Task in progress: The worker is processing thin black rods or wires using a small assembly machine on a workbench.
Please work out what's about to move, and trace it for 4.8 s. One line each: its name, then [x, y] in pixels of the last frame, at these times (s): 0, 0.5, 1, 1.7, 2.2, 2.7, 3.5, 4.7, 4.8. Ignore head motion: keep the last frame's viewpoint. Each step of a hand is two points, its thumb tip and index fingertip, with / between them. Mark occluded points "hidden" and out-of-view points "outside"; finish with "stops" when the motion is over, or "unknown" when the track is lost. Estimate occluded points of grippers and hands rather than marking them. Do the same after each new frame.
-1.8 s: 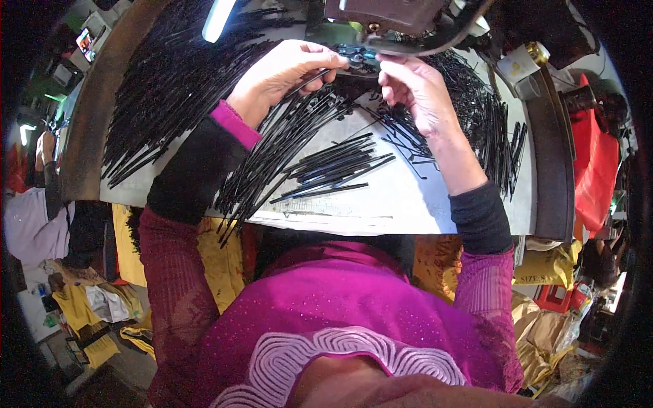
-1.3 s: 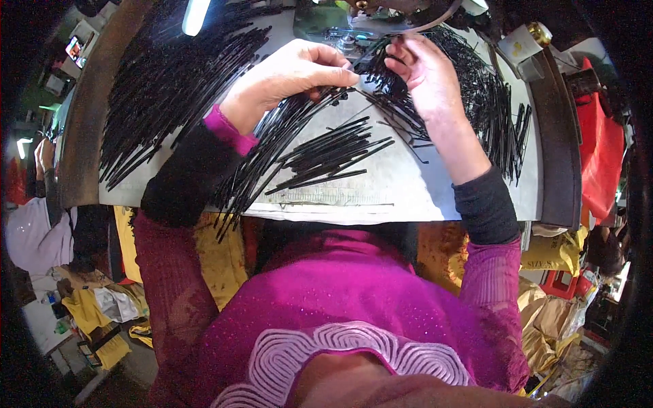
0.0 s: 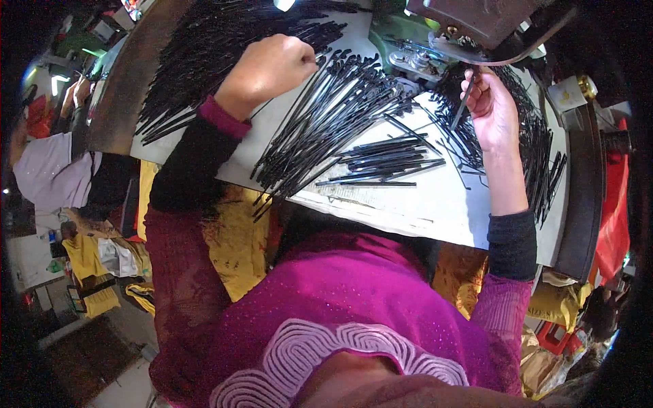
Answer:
black hinged rib assembly: [463, 100] [461, 108] [461, 109] [439, 146] [435, 140] [440, 137] [436, 128] [439, 56] [440, 55]
left hand: [312, 65]/[306, 60] [319, 78]/[314, 75] [312, 63]/[305, 59] [367, 68]/[361, 57] [402, 69]/[394, 54] [408, 68]/[397, 51] [422, 69]/[409, 71] [405, 47]/[392, 60] [408, 43]/[398, 57]
right hand: [488, 71]/[474, 66] [484, 69]/[470, 65] [482, 71]/[468, 64] [431, 97]/[414, 93] [428, 95]/[413, 92] [434, 91]/[419, 87] [425, 104]/[405, 102] [470, 65]/[457, 62] [472, 66]/[458, 61]

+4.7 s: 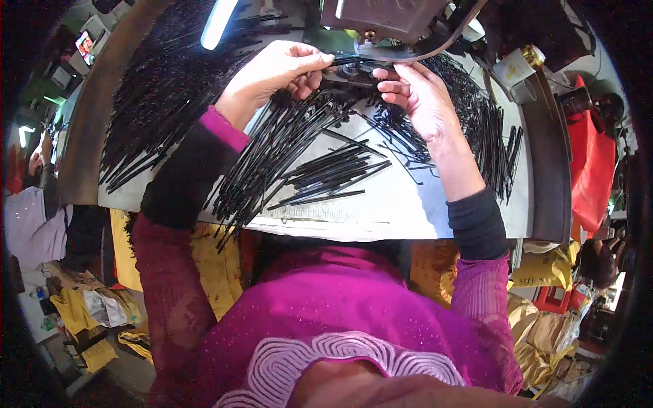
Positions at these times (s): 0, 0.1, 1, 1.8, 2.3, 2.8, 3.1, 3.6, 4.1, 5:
black hinged rib assembly: [369, 61] [370, 59] [368, 64] [379, 138] [363, 151] [368, 144] [369, 141] [372, 130] stops
left hand: [333, 60]/[324, 75] [337, 55]/[329, 70] [342, 58]/[338, 69] [287, 101]/[279, 92] [326, 83]/[328, 80] [338, 77]/[340, 73] [343, 72]/[343, 70] [353, 61]/[351, 59] [351, 60]/[339, 70] [353, 65]/[349, 78]
right hand: [402, 63]/[390, 63] [404, 63]/[391, 62] [411, 63]/[399, 60] [363, 124]/[357, 116] [357, 142]/[346, 125] [359, 130]/[349, 111] [362, 124]/[352, 106] [366, 111]/[358, 94] [366, 104]/[359, 99] [360, 92]/[356, 88]

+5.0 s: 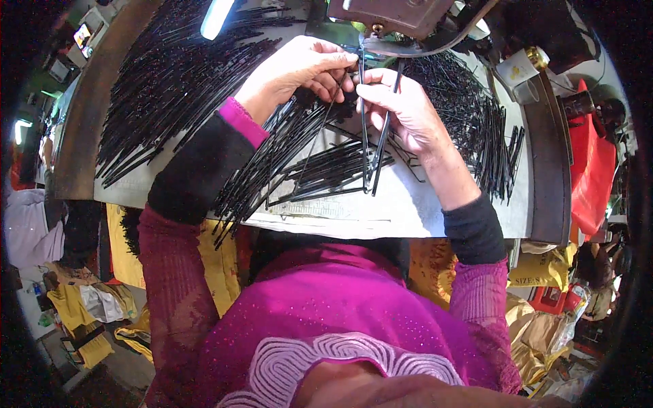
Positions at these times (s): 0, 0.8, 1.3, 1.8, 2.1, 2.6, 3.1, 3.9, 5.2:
black hinged rib assembly: [373, 131] [375, 127] [491, 147] hidden hidden hidden hidden hidden hidden
short black rib with wire link: hidden hidden [363, 143] [377, 137] [375, 115] [355, 102] [359, 92] [358, 84] [385, 70]
long thin black rod: [316, 143] [274, 152] [271, 181] [268, 180] [273, 175] [273, 165] [275, 158] [274, 154] hidden
left hand: [357, 59]/[352, 72] [365, 59]/[349, 75] [346, 125]/[348, 114] [348, 133]/[344, 124] [346, 119]/[345, 111] [348, 105]/[339, 99] [343, 94]/[338, 95] [344, 89]/[341, 93] [360, 86]/[356, 92]
right hand: [364, 87]/[358, 83] [361, 81]/[359, 83] [471, 108]/[464, 100] [430, 159]/[429, 138] [414, 139]/[415, 132] [416, 130]/[415, 123] [397, 123]/[382, 117] [387, 109]/[373, 105] [426, 65]/[415, 58]

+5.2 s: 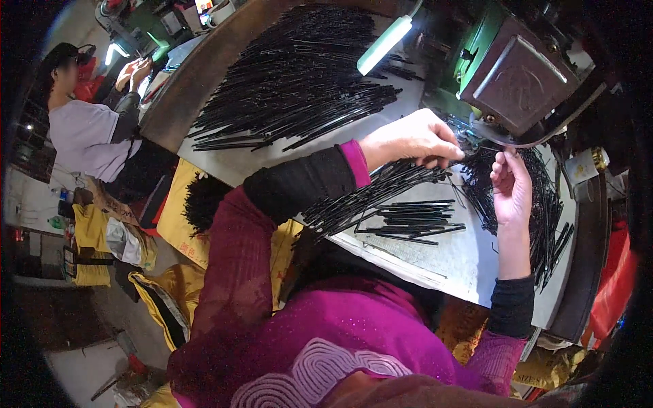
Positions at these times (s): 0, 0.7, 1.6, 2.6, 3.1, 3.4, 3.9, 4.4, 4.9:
short black rib with wire link: [482, 149] [472, 163] [479, 157] [493, 179] [489, 183] [488, 180] [486, 183] [484, 185] [483, 188]
large pile of long black ribs: [301, 82] [301, 82] [301, 82] [301, 82] [297, 79] [303, 74] [305, 75] [310, 76] [313, 76]
left hand: [461, 157]/[455, 161] [463, 170]/[457, 171] [468, 164]/[455, 171] [217, 94]/[215, 90] [216, 111]/[212, 103] [251, 102]/[239, 93] [240, 78]/[230, 71] [264, 75]/[254, 72] [284, 71]/[275, 66]
right hand: [512, 153]/[505, 144] [497, 152]/[486, 151] [507, 154]/[496, 150] [514, 152]/[504, 147] [509, 152]/[498, 147] [505, 150]/[495, 148] [501, 152]/[489, 149] [498, 153]/[487, 151] [495, 154]/[484, 152]

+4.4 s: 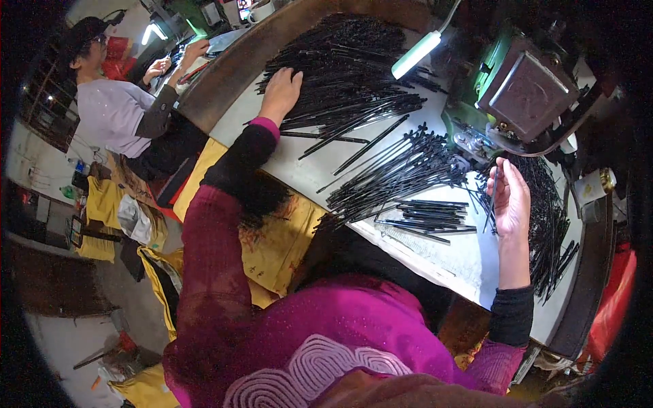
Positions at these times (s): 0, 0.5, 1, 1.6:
left hand: [299, 73]/[290, 69] [319, 71]/[311, 66] [333, 71]/[325, 71] [345, 86]/[335, 73]

